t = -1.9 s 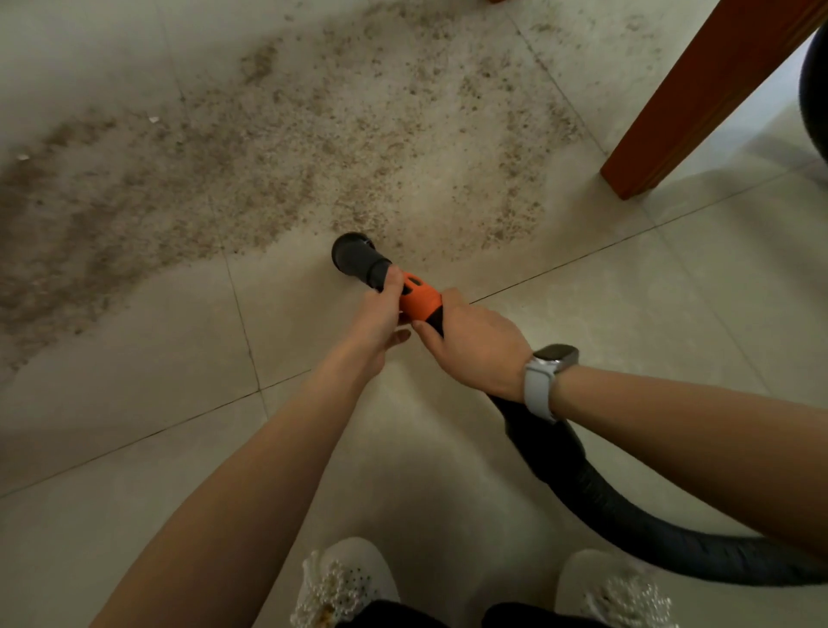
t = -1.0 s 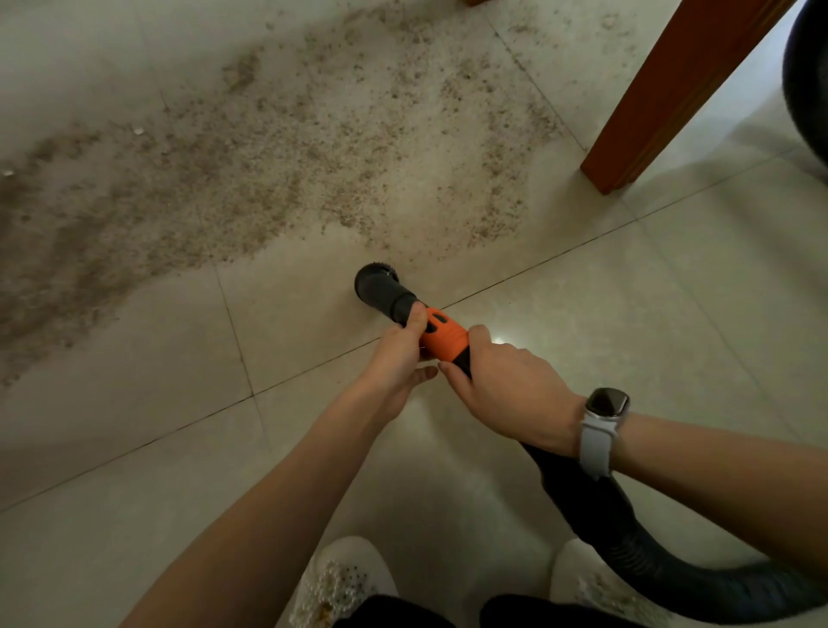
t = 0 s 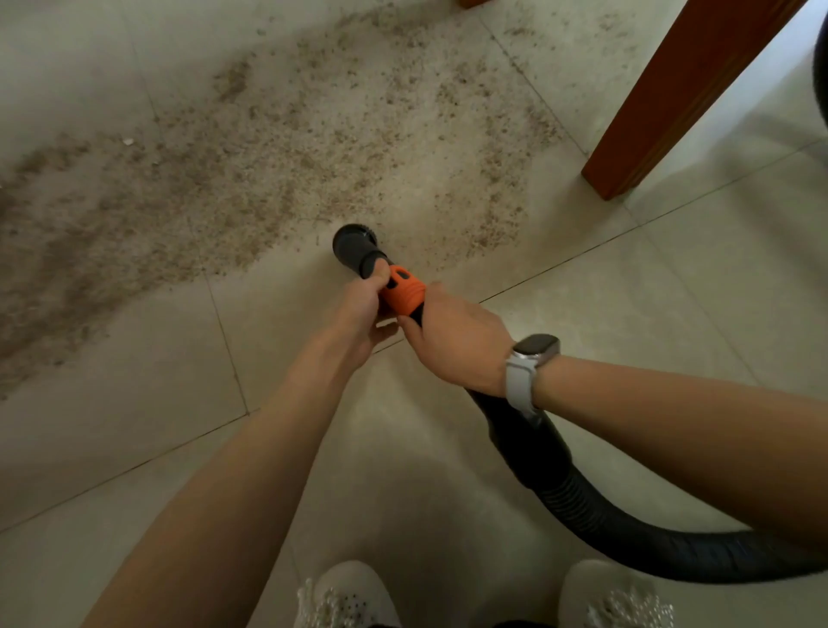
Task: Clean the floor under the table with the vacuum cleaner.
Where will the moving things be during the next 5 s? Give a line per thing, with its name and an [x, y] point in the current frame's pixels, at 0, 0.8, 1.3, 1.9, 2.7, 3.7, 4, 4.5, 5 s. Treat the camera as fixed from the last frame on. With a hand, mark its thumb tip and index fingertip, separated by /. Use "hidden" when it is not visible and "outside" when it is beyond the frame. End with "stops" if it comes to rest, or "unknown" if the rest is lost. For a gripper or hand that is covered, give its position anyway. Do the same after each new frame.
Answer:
black vacuum hose with orange-trimmed handle and round nozzle: [405, 291] [455, 321] [413, 265] [500, 345] [456, 260] [543, 312] [572, 308] [610, 305] [627, 274]
left hand: [387, 260]/[404, 277] [433, 288]/[449, 306] [397, 234]/[411, 255] [476, 309]/[482, 328] [441, 228]/[456, 252] [521, 271]/[528, 297] [553, 264]/[556, 288] [555, 290]/[526, 289] [451, 367]/[406, 315]
right hand: [399, 311]/[424, 302] [447, 342]/[475, 331] [406, 282]/[427, 272] [493, 364]/[527, 362] [453, 278]/[475, 270] [530, 330]/[564, 331] [559, 325]/[591, 329] [595, 322]/[618, 333] [618, 287]/[625, 305]

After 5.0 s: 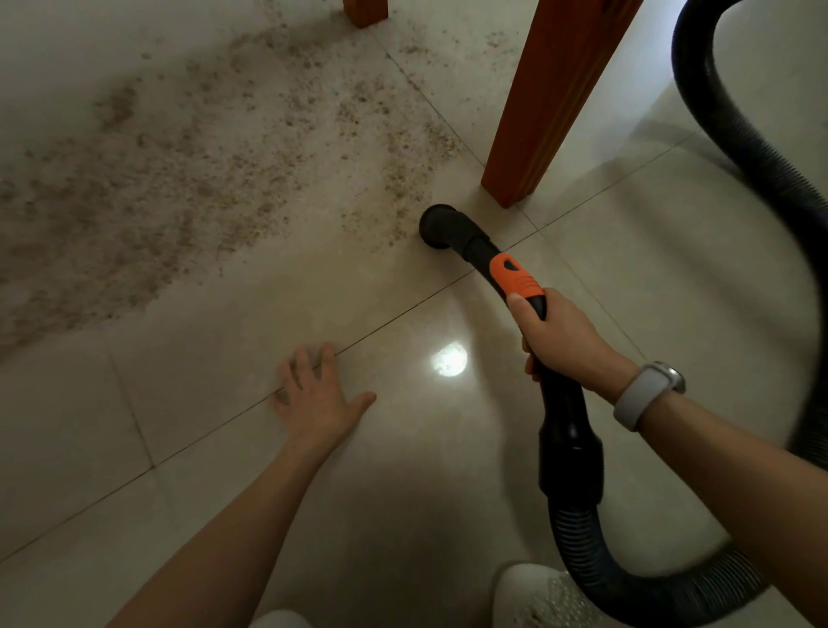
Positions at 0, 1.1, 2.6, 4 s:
black vacuum hose with orange-trimmed handle and round nozzle: [515, 281] [407, 333] [484, 241] [512, 173]
left hand: [371, 387]/[322, 340] [371, 388]/[324, 340] [372, 387]/[325, 337] [372, 388]/[331, 324]
right hand: [508, 294]/[519, 311] [400, 357]/[426, 343] [471, 259]/[495, 267] [504, 183]/[513, 205]

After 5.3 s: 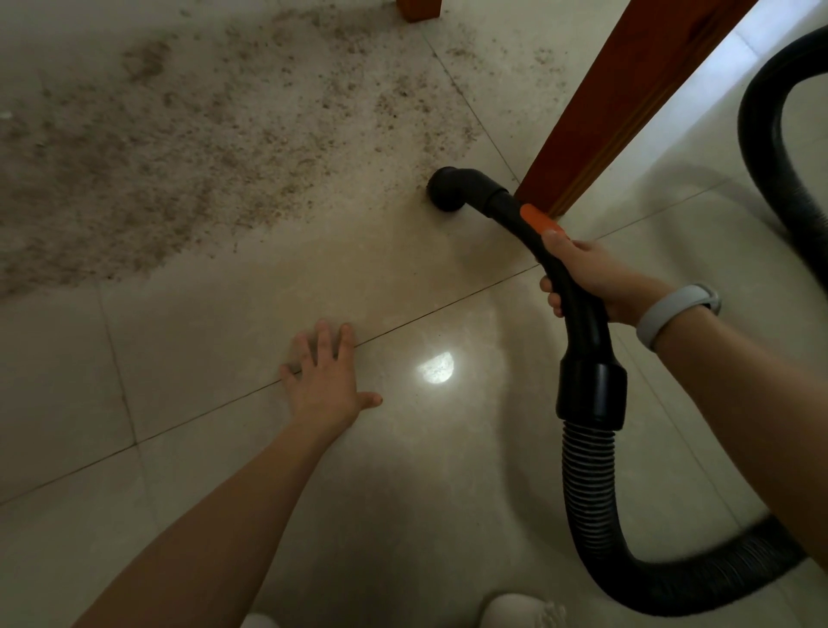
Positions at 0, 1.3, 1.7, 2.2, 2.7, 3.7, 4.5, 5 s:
black vacuum hose with orange-trimmed handle and round nozzle: [536, 228] [540, 176] [528, 170] [526, 181] [511, 192] [485, 228] [450, 258] [392, 210]
left hand: [378, 391]/[343, 320] [378, 390]/[342, 319] [378, 390]/[343, 319] [380, 390]/[343, 319] [378, 391]/[342, 320] [377, 390]/[342, 320] [378, 390]/[342, 320] [289, 389]/[250, 342]
right hand: [532, 236]/[528, 260] [529, 182]/[537, 205] [518, 176]/[527, 198] [511, 175]/[518, 212] [502, 189]/[507, 227] [475, 237]/[480, 261] [441, 272]/[450, 296] [385, 223]/[397, 245]

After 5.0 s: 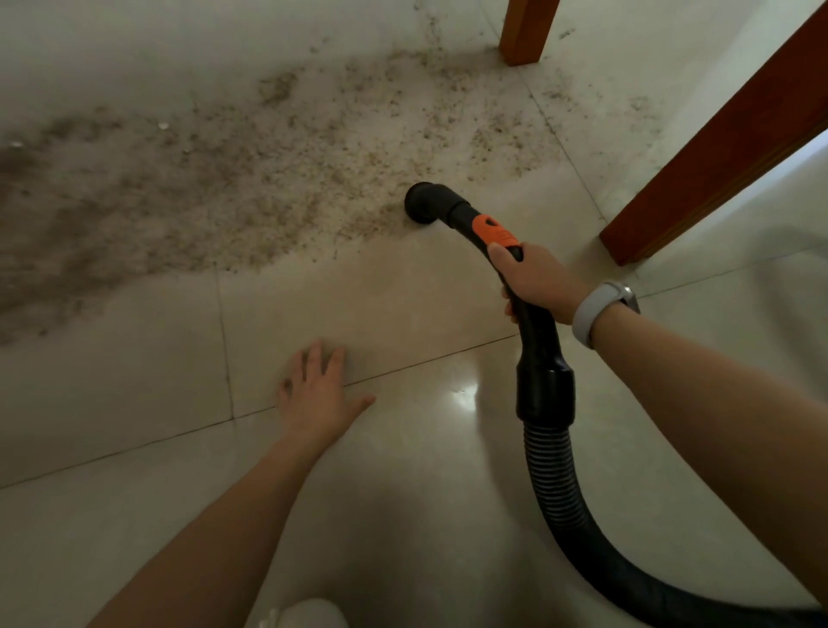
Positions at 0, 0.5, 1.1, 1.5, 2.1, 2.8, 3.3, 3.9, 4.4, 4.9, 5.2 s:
black vacuum hose with orange-trimmed handle and round nozzle: [495, 237] [490, 260] [462, 227] [461, 236] [445, 228] [442, 251] [414, 280] [420, 236] [404, 213] [388, 217] [396, 226]
left hand: [369, 389]/[338, 341] [341, 429]/[310, 360] stops
right hand: [486, 248]/[495, 269] [484, 267]/[491, 290] [456, 236]/[460, 261] [456, 246]/[461, 269] [439, 238]/[446, 261] [439, 260]/[445, 285] [412, 289]/[419, 311] [415, 245]/[427, 266] [399, 221]/[410, 247] [382, 223]/[393, 249] [394, 234]/[405, 259]

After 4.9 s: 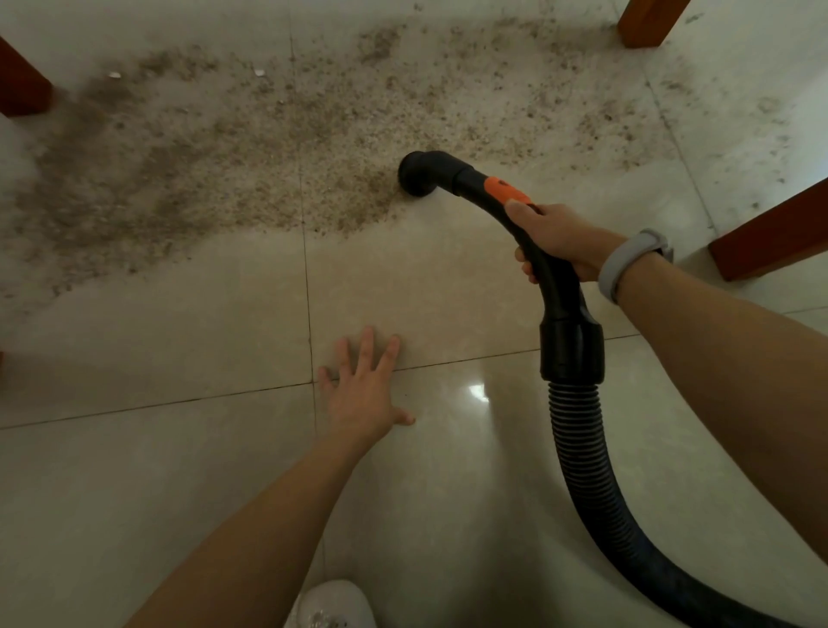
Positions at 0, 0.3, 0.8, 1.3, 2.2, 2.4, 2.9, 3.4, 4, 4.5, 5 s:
black vacuum hose with orange-trimmed handle and round nozzle: [507, 198] [515, 209] [500, 229] [478, 247] [480, 216] [472, 202] [453, 218] [445, 260] [413, 272] [412, 267] [486, 397]
left hand: [411, 412]/[391, 330] [412, 412]/[392, 329] [413, 413]/[391, 330] [411, 413]/[391, 331] [412, 412]/[390, 331] [412, 410]/[389, 330] [351, 391]/[309, 336] [315, 422]/[261, 366] [319, 424]/[265, 367] [316, 424]/[267, 369] [367, 372]/[359, 311]
right hand: [501, 204]/[504, 233] [513, 217]/[515, 245] [498, 236]/[500, 265] [476, 257]/[479, 282] [476, 227]/[485, 247] [467, 213]/[476, 235] [449, 229]/[457, 255] [440, 271]/[450, 298] [407, 286]/[426, 307] [410, 286]/[436, 282] [491, 422]/[515, 406]

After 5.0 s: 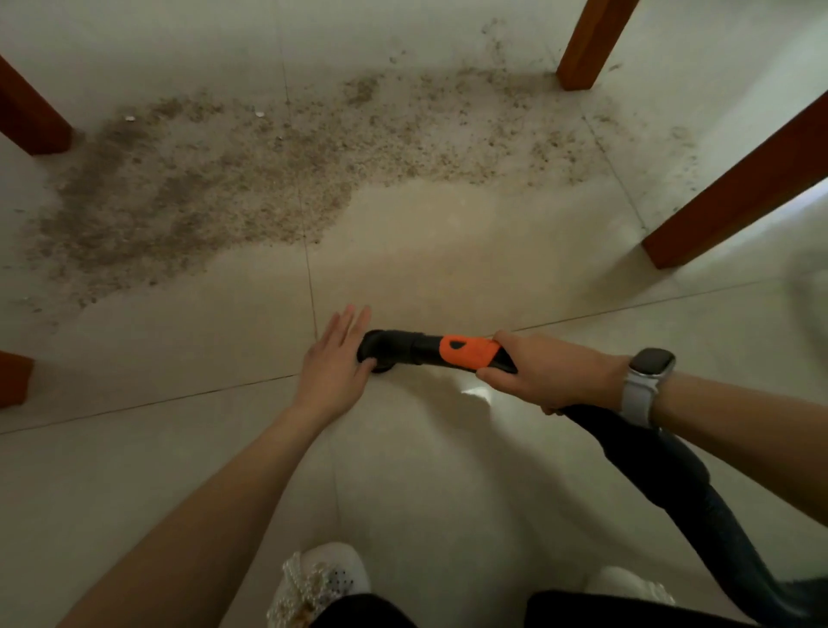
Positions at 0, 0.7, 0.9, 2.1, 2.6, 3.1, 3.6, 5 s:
black vacuum hose with orange-trimmed handle and round nozzle: [470, 354] [494, 373] [488, 336] [501, 355] [486, 318] [397, 264] [142, 322] [30, 346]
left hand: [369, 352]/[360, 301] [421, 363]/[413, 324] [387, 352]/[374, 322] [377, 425]/[359, 375] [378, 440]/[362, 372] [286, 353]/[280, 338] [137, 296]/[151, 302] [73, 354]/[66, 361]
right hand: [475, 370]/[492, 361] [498, 390]/[519, 377] [491, 347]/[508, 341] [509, 375]/[526, 355] [487, 334]/[507, 328] [389, 282]/[415, 274] [164, 399]/[184, 375] [154, 449]/[156, 421]

